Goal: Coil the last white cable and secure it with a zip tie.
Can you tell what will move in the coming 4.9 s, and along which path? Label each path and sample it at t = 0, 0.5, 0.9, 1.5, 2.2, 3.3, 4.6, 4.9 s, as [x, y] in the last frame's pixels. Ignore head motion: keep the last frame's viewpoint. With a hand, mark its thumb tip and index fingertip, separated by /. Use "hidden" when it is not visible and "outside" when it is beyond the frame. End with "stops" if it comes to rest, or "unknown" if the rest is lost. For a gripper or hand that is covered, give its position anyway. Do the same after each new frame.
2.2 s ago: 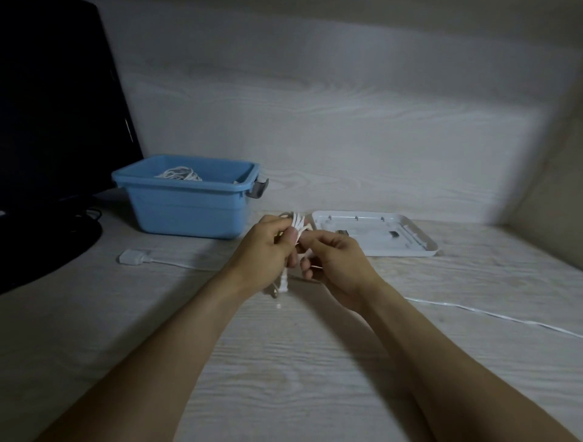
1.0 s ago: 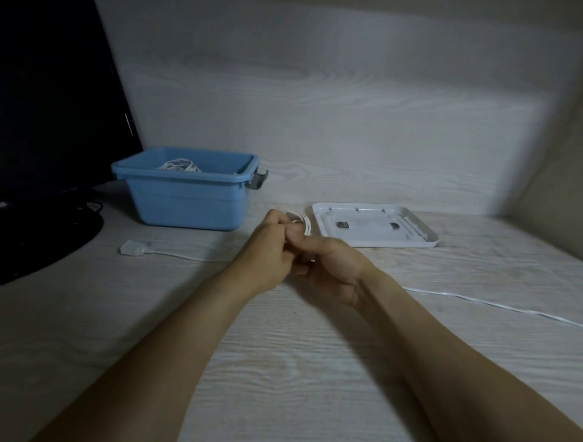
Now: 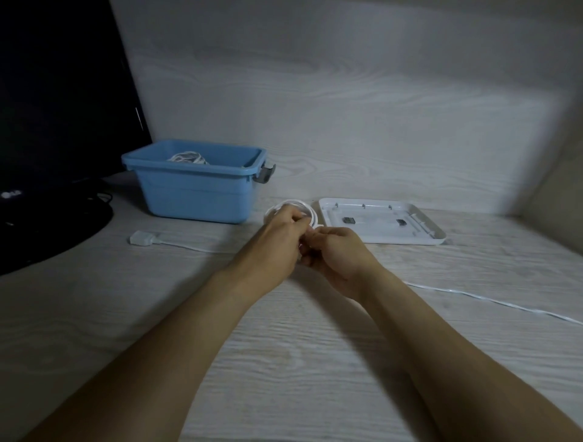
coiled white cable with plug: [296, 213] [298, 213] [291, 226] [299, 226] [302, 239] [297, 243] [303, 241] [295, 251]
left hand: [299, 232]/[309, 221] [306, 219]/[315, 214] [308, 225]/[312, 221] [290, 226]/[297, 234] [311, 232]/[318, 241] [297, 234]/[302, 233] [296, 223]/[300, 225] [293, 223]/[298, 239]
right hand: [303, 231]/[298, 240] [309, 217]/[301, 225] [302, 218]/[295, 228] [297, 232]/[289, 244] [313, 220]/[314, 233] [296, 237]/[290, 218] [293, 239]/[302, 236] [297, 230]/[295, 221]

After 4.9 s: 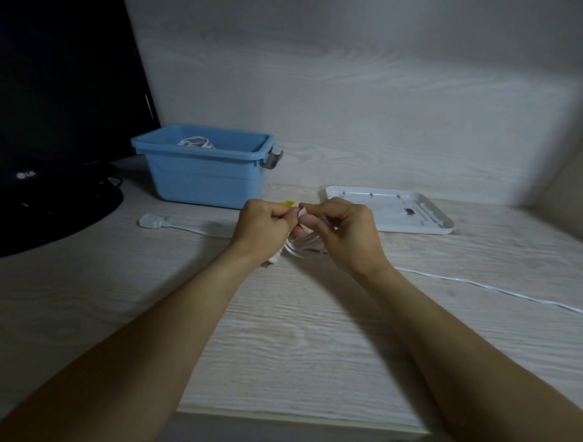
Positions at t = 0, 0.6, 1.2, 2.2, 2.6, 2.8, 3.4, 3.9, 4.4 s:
coiled white cable with plug: [302, 235] [310, 232] [309, 221] [250, 141] [252, 142] [250, 149] [243, 149] [236, 149] [236, 149]
long white cable with socket: [403, 270] [403, 270] [403, 270] [403, 270] [403, 270] [403, 270] [324, 241] [282, 267] [457, 379]
left hand: [299, 208]/[304, 224] [312, 212]/[318, 204] [298, 196]/[309, 216] [246, 136]/[245, 135] [249, 128]/[247, 128] [247, 151]/[237, 152] [251, 142]/[257, 139] [227, 252]/[197, 274] [241, 277]/[203, 325]
right hand: [304, 214]/[301, 206] [318, 201]/[315, 200] [322, 207]/[309, 183] [307, 240]/[311, 222] [301, 248]/[305, 235] [301, 247]/[304, 238] [313, 243]/[310, 244] [313, 252]/[335, 267] outside

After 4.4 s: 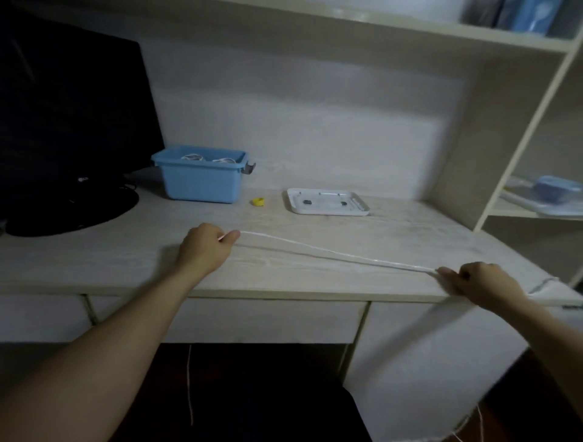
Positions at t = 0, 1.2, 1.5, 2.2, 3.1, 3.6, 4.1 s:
long white cable with socket: [332, 252] [351, 388] [334, 378] [324, 433] outside [309, 404] [294, 410]
left hand: [235, 228]/[216, 251] [327, 388]/[341, 411] [300, 363]/[312, 376] [315, 424]/[330, 441] [316, 400]/[320, 430] [283, 373]/[308, 382] [279, 374]/[281, 358]
right hand: [440, 266]/[468, 293] [389, 362]/[411, 333] [358, 400]/[346, 399] outside [341, 408]/[334, 432] [336, 435]/[331, 436] outside/[314, 431]

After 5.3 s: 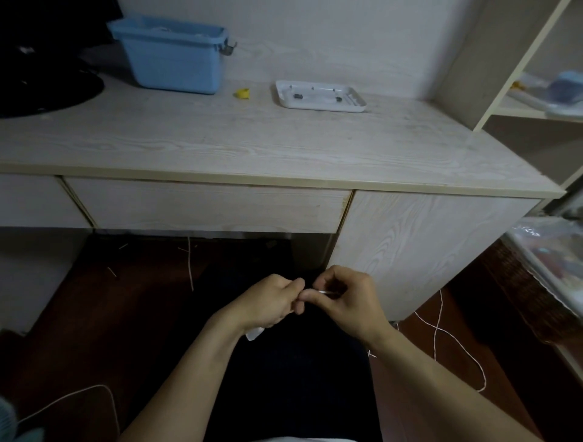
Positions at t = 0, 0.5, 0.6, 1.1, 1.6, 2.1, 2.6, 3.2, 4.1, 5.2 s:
long white cable with socket: [293, 301] [255, 256] [246, 256] [259, 273] [294, 296] [257, 259] [256, 273] [295, 307] [262, 265] [297, 323]
left hand: [303, 275]/[300, 310] [226, 237]/[236, 248] [219, 235]/[231, 242] [253, 250]/[262, 251] [303, 272]/[304, 302] [229, 247]/[230, 262] [249, 246]/[260, 246] [305, 284]/[292, 304] [245, 250]/[251, 239] [317, 295]/[311, 328]
right hand: [301, 293]/[314, 287] [325, 273]/[328, 278] [326, 277]/[330, 281] [289, 325]/[287, 330] [308, 277]/[330, 293] [318, 265]/[322, 275] [292, 321]/[276, 310] [307, 274]/[311, 275] [307, 309]/[289, 285] [317, 305]/[326, 298]

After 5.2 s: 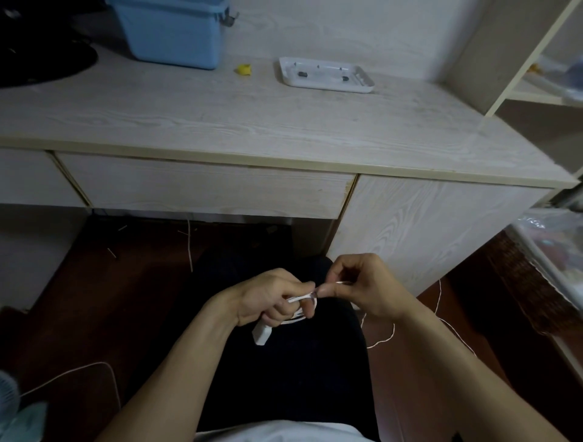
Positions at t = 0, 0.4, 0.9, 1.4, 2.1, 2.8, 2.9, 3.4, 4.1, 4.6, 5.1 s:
long white cable with socket: [295, 308] [296, 305] [252, 244] [251, 262] [295, 289] [240, 250] [240, 248] [285, 281] [230, 248] [296, 274] [297, 285]
left hand: [316, 281]/[309, 314] [312, 279]/[291, 299] [228, 226]/[224, 244] [242, 232]/[243, 242] [301, 255]/[283, 284] [217, 235]/[213, 235] [222, 230]/[227, 227] [295, 272]/[299, 288] [213, 222]/[220, 230] [299, 253]/[288, 282] [295, 253]/[271, 280]
right hand: [316, 290]/[326, 284] [319, 267]/[327, 271] [326, 259]/[327, 266] [302, 314]/[292, 311] [312, 267]/[321, 275] [309, 293]/[309, 294] [302, 314]/[298, 308] [310, 276]/[303, 269] [339, 249]/[338, 260] [312, 268]/[309, 266] [309, 265]/[298, 278]

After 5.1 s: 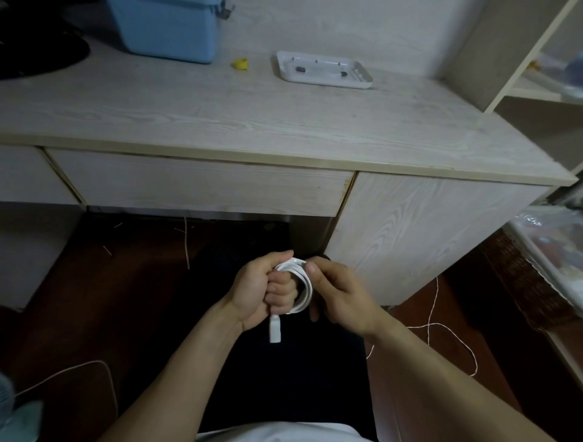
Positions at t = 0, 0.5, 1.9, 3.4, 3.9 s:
long white cable with socket: [295, 284] [243, 244] [300, 284] [275, 308] [249, 244]
left hand: [292, 251]/[269, 279] [210, 226]/[225, 235] [297, 254]/[299, 283] [297, 274]/[272, 302] [223, 217]/[218, 239]
right hand: [307, 264]/[295, 277] [313, 269]/[308, 274] [309, 258]/[305, 264] [291, 276]/[294, 273] [308, 265]/[307, 270]

